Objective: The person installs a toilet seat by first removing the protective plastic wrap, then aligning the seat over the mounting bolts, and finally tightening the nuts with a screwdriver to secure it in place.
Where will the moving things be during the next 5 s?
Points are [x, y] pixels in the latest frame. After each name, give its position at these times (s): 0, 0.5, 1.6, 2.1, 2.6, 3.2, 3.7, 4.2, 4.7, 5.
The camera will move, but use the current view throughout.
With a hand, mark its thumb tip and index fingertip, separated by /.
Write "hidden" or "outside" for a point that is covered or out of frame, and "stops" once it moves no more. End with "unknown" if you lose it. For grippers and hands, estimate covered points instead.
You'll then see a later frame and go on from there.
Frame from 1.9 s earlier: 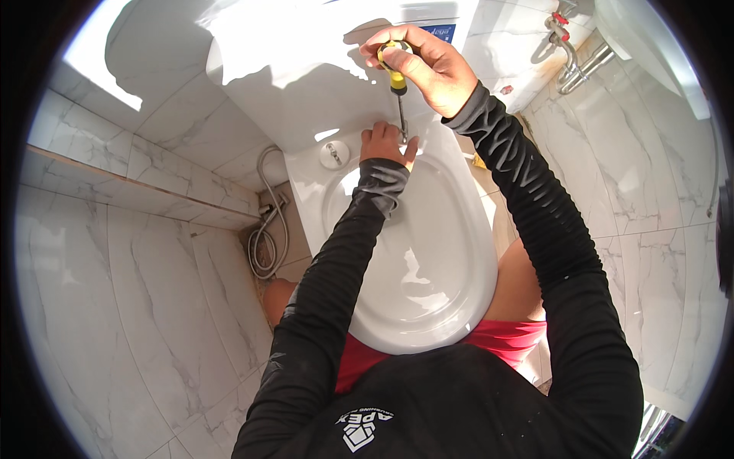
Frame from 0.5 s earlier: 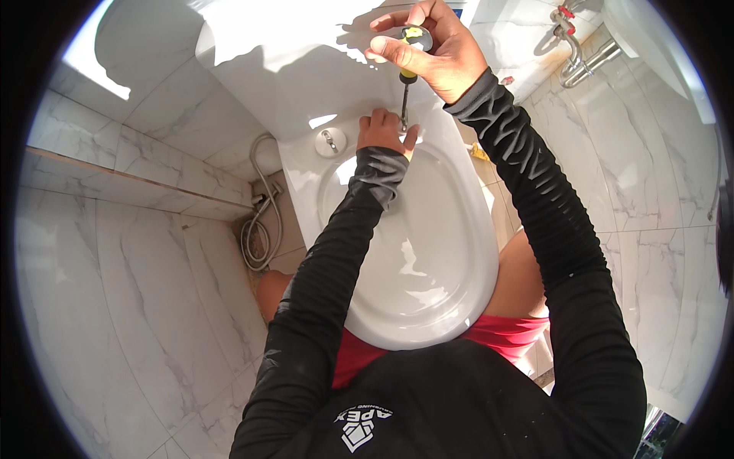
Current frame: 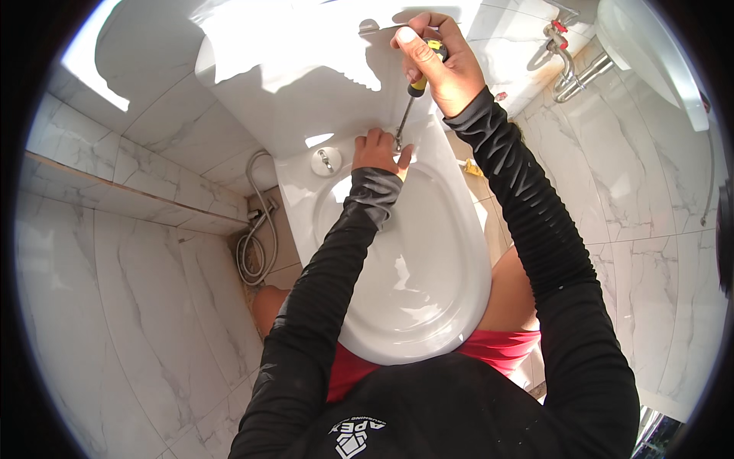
yellow and black screwdriver: [417, 87] [411, 88] [401, 93] [401, 81] [411, 86] [405, 88] [417, 77] [407, 65] [406, 65] [414, 95]
right hand: [401, 38]/[405, 34] [422, 38]/[399, 26] [387, 64]/[381, 47] [397, 54]/[389, 36] [412, 67]/[412, 32] [392, 72]/[407, 42] [393, 79]/[403, 53] [398, 70]/[409, 47] [386, 78]/[416, 53] [389, 79]/[386, 61]

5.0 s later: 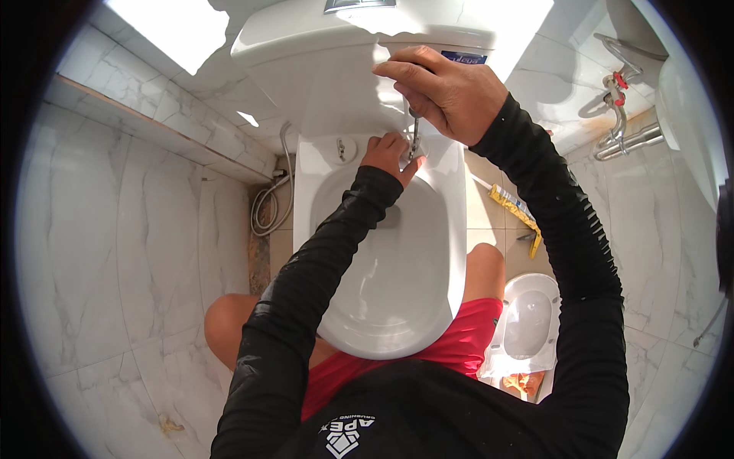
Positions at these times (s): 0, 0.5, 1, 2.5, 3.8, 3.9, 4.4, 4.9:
yellow and black screwdriver: [415, 115] [418, 101] [406, 94] [393, 98] [453, 72] [436, 73] [354, 101] [345, 106]
left hand: [419, 162]/[406, 148] [421, 159]/[407, 151] [420, 160]/[408, 149] [411, 161]/[405, 147] [421, 162]/[405, 144] [407, 169]/[390, 151] [352, 168]/[330, 137] [359, 161]/[337, 134]
right hand: [393, 94]/[397, 75] [396, 81]/[437, 62] [386, 102]/[405, 70] [385, 107]/[384, 80] [447, 54]/[487, 32] [447, 65]/[469, 32] [377, 86]/[351, 76] [367, 91]/[343, 84]

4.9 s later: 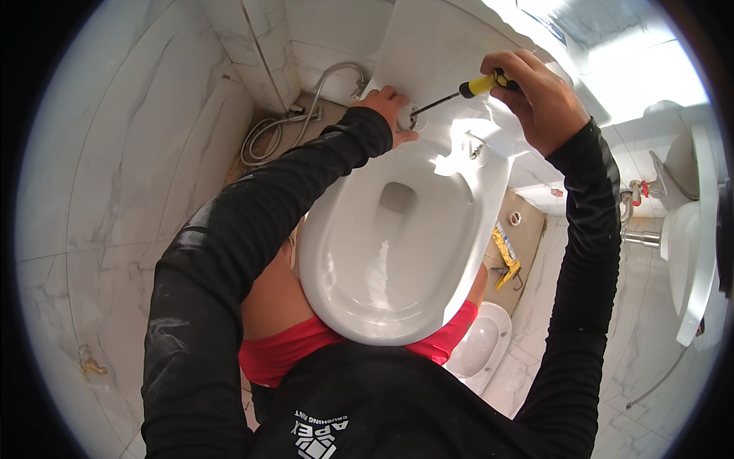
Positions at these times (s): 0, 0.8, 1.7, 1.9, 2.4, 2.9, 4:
yellow and black screwdriver: [475, 87] [475, 83] [456, 77] [459, 77] [471, 55] [453, 43] [474, 82]
left hand: [414, 136]/[402, 100] [414, 135]/[403, 102] [413, 135]/[401, 103] [412, 135]/[401, 103] [405, 134]/[398, 102] [384, 127]/[385, 104] [411, 139]/[400, 107]
right hand: [502, 89]/[491, 70] [495, 81]/[483, 57] [464, 37]/[480, 29] [458, 31]/[463, 30] [433, 44]/[460, 46] [446, 39]/[446, 28] [503, 56]/[510, 43]

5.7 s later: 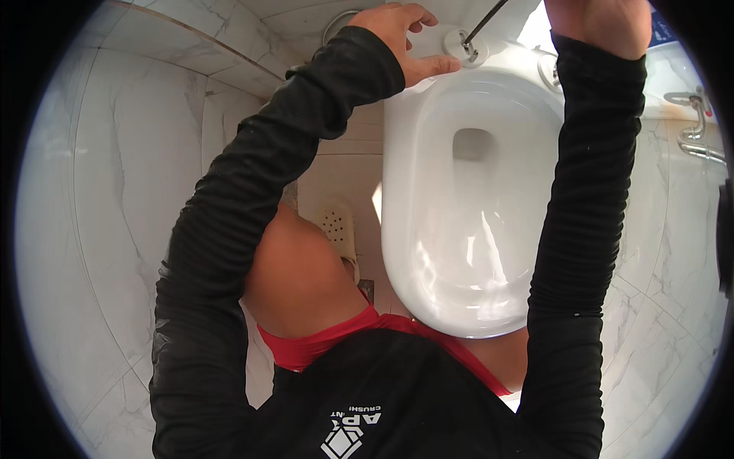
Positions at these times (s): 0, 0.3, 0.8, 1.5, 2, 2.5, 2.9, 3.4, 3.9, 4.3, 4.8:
yellow and black screwdriver: [487, 18] outside outside outside outside outside outside outside outside outside outside
left hand: [448, 69]/[415, 28] [463, 73]/[443, 31] [462, 72]/[446, 37] [432, 42]/[424, 14] [464, 69]/[450, 33] [470, 72]/[452, 36] [468, 71]/[451, 35] [471, 72]/[453, 37] stops

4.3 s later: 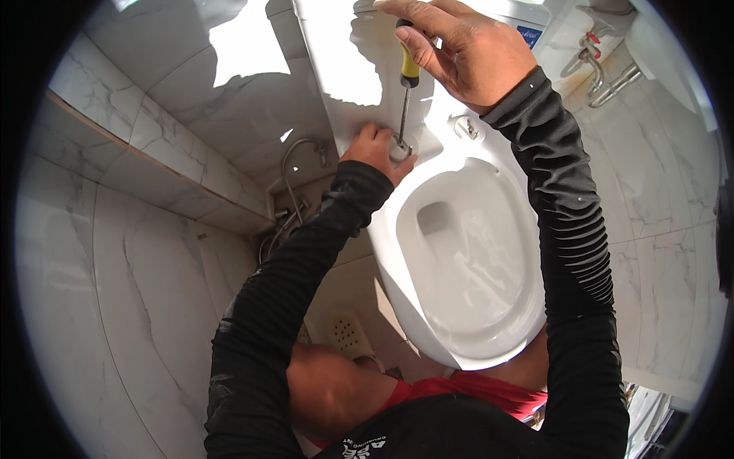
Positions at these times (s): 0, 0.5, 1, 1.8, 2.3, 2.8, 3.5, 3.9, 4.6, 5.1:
yellow and black screwdriver: [411, 71] [422, 79] [433, 75] [421, 73] [425, 73] [418, 67] [420, 69] [408, 67] [420, 70] [418, 68]
left hand: [412, 159]/[388, 135] [413, 159]/[390, 133] [415, 157]/[391, 132] [415, 95]/[403, 90] [432, 101]/[411, 91] [423, 102]/[409, 91] [426, 102]/[409, 96] [418, 100]/[398, 96] [426, 102]/[408, 97] [426, 101]/[405, 91]
right hand: [403, 34]/[388, 2] [407, 49]/[412, 13] [413, 41]/[468, 33] [430, 46]/[471, 48] [430, 29]/[459, 14] [409, 29]/[416, 17] [421, 36]/[418, 13] [425, 42]/[409, 10] [438, 29]/[443, 12] [424, 25]/[430, 4]

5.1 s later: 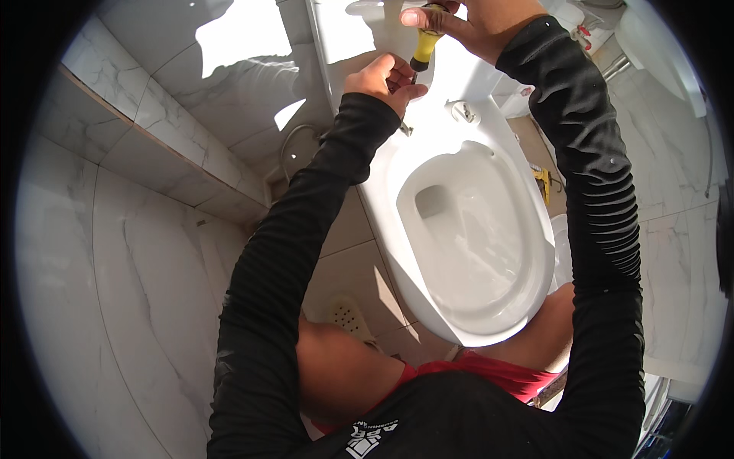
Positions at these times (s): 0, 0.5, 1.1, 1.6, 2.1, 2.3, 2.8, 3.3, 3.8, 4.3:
left hand: [427, 87]/[406, 78] [413, 83]/[412, 76] [409, 85]/[413, 78] [412, 93]/[393, 65] [411, 90]/[389, 57] [408, 96]/[393, 61] [408, 100]/[395, 67] stops
right hand: [433, 16]/outside [424, 18]/[414, 2] [435, 23]/[448, 10] [419, 91]/[417, 78] [412, 80]/[403, 67] [405, 74]/[412, 75] [406, 78]/[405, 73] [406, 75]/[402, 67] [405, 79]/[410, 79] [403, 81]/[406, 75]

